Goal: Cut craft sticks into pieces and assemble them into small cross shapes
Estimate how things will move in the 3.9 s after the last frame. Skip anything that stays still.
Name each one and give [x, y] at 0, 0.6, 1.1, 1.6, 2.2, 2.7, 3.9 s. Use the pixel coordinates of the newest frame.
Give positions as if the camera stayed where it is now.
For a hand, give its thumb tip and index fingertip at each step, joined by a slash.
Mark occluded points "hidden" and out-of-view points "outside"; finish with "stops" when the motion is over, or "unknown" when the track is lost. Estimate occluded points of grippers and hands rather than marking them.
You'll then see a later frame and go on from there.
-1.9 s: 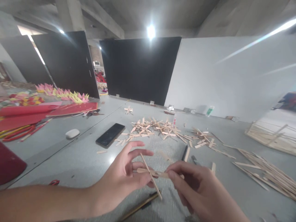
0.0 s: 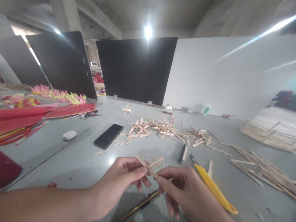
notched wooden craft stick: [151, 165] [153, 191] [153, 195] [150, 190] [152, 176] [152, 170] [153, 175]
notched wooden craft stick: [148, 168] [159, 190] [160, 198] [156, 188] [152, 180] [150, 175] [151, 183]
notched wooden craft stick: [162, 170] [159, 163] [155, 170] [158, 167] [159, 164] [158, 166] [152, 177]
left hand: [152, 169]/[151, 177] [159, 181]/[145, 199] [162, 186]/[155, 217] [159, 177]/[162, 196] [153, 175]/[149, 178] [150, 170]/[144, 176] [152, 172]/[152, 185]
right hand: [152, 174]/[156, 194] [165, 166]/[165, 174] [164, 174]/[157, 177] [167, 171]/[159, 172] [167, 172]/[162, 172] [163, 176]/[162, 167] [159, 194]/[151, 187]

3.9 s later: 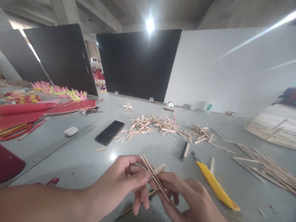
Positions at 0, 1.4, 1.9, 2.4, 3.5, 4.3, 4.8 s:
notched wooden craft stick: [156, 172] [149, 185] [151, 184] [154, 181] [148, 167] [147, 162] [146, 158]
notched wooden craft stick: [153, 179] [154, 189] [155, 187] [157, 190] [150, 170] [151, 165] [159, 166]
notched wooden craft stick: [154, 173] [159, 164] [158, 161] [159, 161] [170, 167] [171, 166] [180, 160]
left hand: [155, 169]/[155, 182] [153, 167]/[150, 181] [159, 174]/[151, 176] [161, 182]/[155, 184] [155, 167]/[148, 169] [152, 161]/[147, 165] [148, 157]/[145, 158]
right hand: [161, 191]/[153, 183] [163, 173]/[157, 185] [164, 171]/[160, 182] [163, 169]/[157, 176] [160, 176]/[162, 195] [161, 174]/[166, 192] [171, 169]/[180, 189]

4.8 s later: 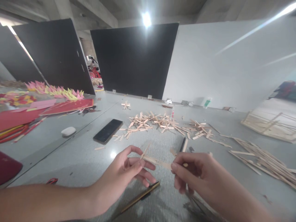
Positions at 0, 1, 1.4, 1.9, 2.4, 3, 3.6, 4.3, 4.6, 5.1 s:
notched wooden craft stick: [143, 155] [156, 178] [160, 197] [158, 200] [166, 165] [169, 169] [164, 176] [154, 176] [154, 168] [151, 170]
notched wooden craft stick: [157, 163] [170, 174] [160, 181] [160, 181] [152, 160] [154, 165] [146, 165] [151, 177] [148, 170] [150, 169]
notched wooden craft stick: [177, 156] [179, 157] [166, 157] hidden hidden hidden hidden hidden [174, 143] [168, 147]
left hand: [146, 155]/[143, 156] [152, 168]/[152, 175] [155, 174]/[154, 184] [153, 175]/[151, 185] [145, 155]/[149, 164] [148, 156]/[150, 168] [153, 166]/[149, 172] [160, 190]/[154, 185] [155, 176]/[151, 179] [152, 164]/[150, 177]
right hand: [169, 165]/[178, 184] [188, 169]/[197, 185] [169, 174]/[180, 191] [155, 202]/[171, 210] [164, 176]/[167, 182] [170, 180]/[170, 189] [160, 188]/[162, 198] [143, 199]/[145, 202] [168, 162]/[159, 155] [158, 172]/[155, 178]

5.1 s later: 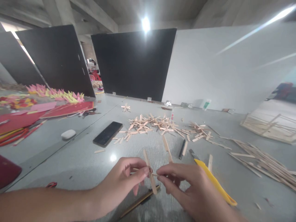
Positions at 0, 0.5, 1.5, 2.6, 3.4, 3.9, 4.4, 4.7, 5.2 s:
notched wooden craft stick: [151, 173] [153, 172] [157, 178] [158, 173] [159, 180] stops
notched wooden craft stick: [150, 172] [149, 167] [153, 172] [154, 172] [156, 171] [156, 171] [155, 170] [155, 169] [152, 175]
notched wooden craft stick: [167, 150] [171, 137] [157, 159] hidden [161, 161] [159, 157] [161, 160] [154, 165] [162, 158]
left hand: [151, 167]/[150, 180] [152, 163]/[151, 180] [155, 169]/[157, 175] [159, 174]/[154, 174] [155, 176]/[154, 181] [152, 177]/[153, 185] [152, 174]/[153, 179] [152, 174]/[155, 175] [155, 170]/[153, 180]
right hand: [158, 175]/[155, 181] [177, 159]/[164, 156] [171, 168]/[158, 166] unknown

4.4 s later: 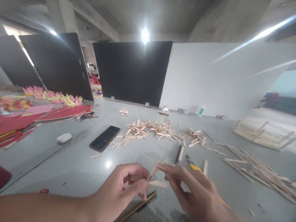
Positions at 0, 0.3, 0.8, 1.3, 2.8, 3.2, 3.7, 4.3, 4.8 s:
notched wooden craft stick: [155, 183] [154, 184] [154, 183] [148, 168] [147, 169] [146, 171] [148, 179] [141, 184] [150, 162]
notched wooden craft stick: [152, 175] [152, 173] [149, 180] [143, 168] [146, 173] [145, 173] [147, 182] [133, 158] [132, 160]
notched wooden craft stick: [157, 165] [150, 170] [158, 163] [167, 161] [160, 168] [160, 170] [162, 161] [157, 158] [168, 147]
left hand: [149, 179]/[150, 185] [148, 179]/[151, 180] [152, 175]/[150, 185] [146, 165]/[143, 177] [153, 175]/[152, 183] [152, 173]/[153, 186] [148, 167]/[153, 183] [135, 148]/[138, 159] [137, 164]/[139, 163]
right hand: [171, 177]/[161, 169] [168, 184]/[157, 178] [171, 171]/[162, 167] [161, 177]/[156, 180] [158, 178]/[161, 189] [159, 178]/[161, 191] [163, 176]/[154, 181] [163, 178]/[155, 183] [170, 168]/[162, 166]

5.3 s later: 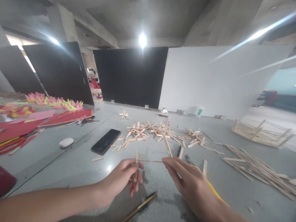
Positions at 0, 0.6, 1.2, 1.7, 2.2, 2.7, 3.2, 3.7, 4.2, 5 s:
notched wooden craft stick: [152, 161] [152, 160] [151, 166] [156, 181] [161, 196] [164, 207] [161, 207] [150, 177] [143, 178] [140, 177]
notched wooden craft stick: [137, 163] [138, 155] [142, 165] [147, 178] [149, 193] [151, 199] [153, 200] [147, 182] [154, 183] [153, 176]
notched wooden craft stick: [168, 147] [168, 147] [165, 150] [170, 149] [159, 174] [158, 184] [153, 195] [149, 172] [149, 190] [149, 183]
left hand: [140, 166]/[143, 169] [141, 161]/[145, 155] [145, 165]/[148, 166] [153, 173]/[154, 194] [156, 186]/[157, 208] [158, 193]/[159, 213] [158, 193]/[154, 191] [148, 173]/[146, 176] [149, 179]/[150, 184] [147, 176]/[148, 179]
right hand: [170, 167]/[163, 166] [170, 166]/[163, 166] [166, 170]/[161, 174] [175, 154]/[170, 154] [165, 170]/[166, 175] [164, 178]/[166, 180] [155, 185]/[156, 184] [153, 181]/[167, 201] [154, 182]/[167, 205] [149, 185]/[150, 181]

